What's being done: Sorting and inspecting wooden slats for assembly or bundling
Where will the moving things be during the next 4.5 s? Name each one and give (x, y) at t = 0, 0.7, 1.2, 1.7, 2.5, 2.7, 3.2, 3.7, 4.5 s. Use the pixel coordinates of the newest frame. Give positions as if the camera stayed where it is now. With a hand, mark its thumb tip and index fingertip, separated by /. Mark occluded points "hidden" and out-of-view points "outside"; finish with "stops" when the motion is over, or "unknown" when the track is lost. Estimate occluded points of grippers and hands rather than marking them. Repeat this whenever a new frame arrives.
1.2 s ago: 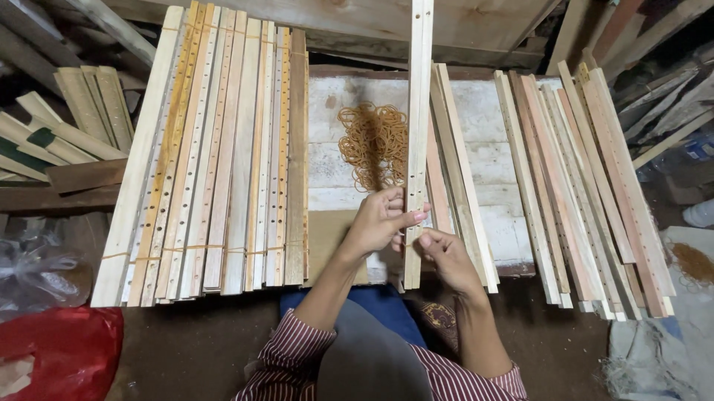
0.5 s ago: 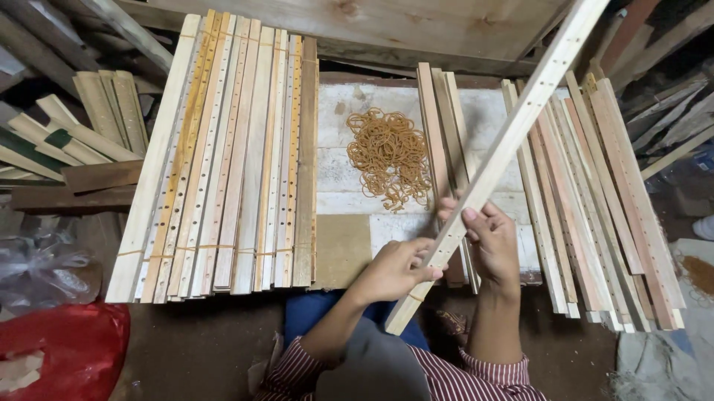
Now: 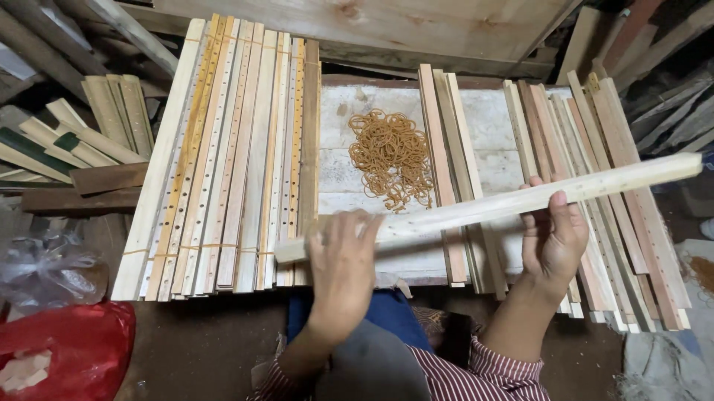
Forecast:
bundle of pale drilled wooden slats: (491, 208) (243, 201) (241, 202) (248, 203) (248, 203) (249, 203) (261, 206) (263, 204) (255, 210)
tan rubber band: hidden hidden hidden (426, 173) (434, 201) (436, 206) (425, 216) (422, 213) (419, 246)
left hand: (354, 247)/(380, 214) (282, 207)/(284, 179) (386, 229)/(382, 199) (387, 233)/(384, 194) (389, 224)/(387, 199) (391, 221)/(388, 198) (399, 228)/(405, 202) (407, 224)/(420, 199) (408, 259)/(401, 250)
right hand: (560, 193)/(553, 179) (437, 206)/(436, 195) (431, 180)/(425, 176) (421, 172)/(424, 169) (434, 195)/(425, 191) (435, 206)/(432, 185) (407, 231)/(415, 199) (457, 246)/(441, 263) (431, 248)/(426, 240)

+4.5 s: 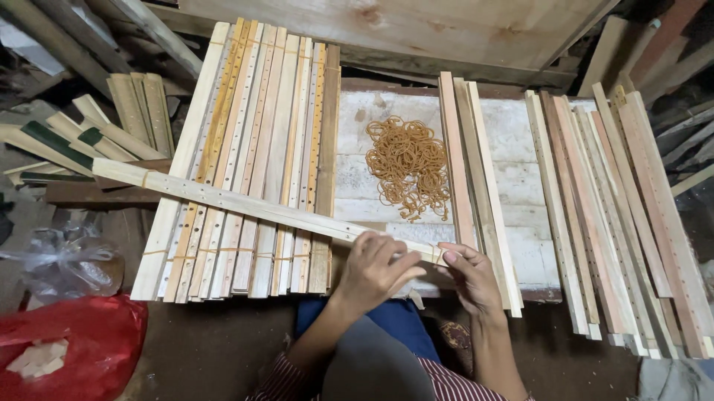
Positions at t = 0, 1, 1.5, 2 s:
bundle of pale drilled wooden slats: (271, 212) (399, 135) (422, 138) (411, 142)
tan rubber band: (434, 255) (414, 280) (404, 291) (404, 296)
left hand: (424, 268)/(417, 259) (421, 247)/(417, 225) (419, 255)/(415, 239) (413, 260)/(413, 241)
right hand: (445, 257)/(440, 248) (405, 283)/(402, 276) (394, 299)/(386, 288) (389, 305)/(381, 305)

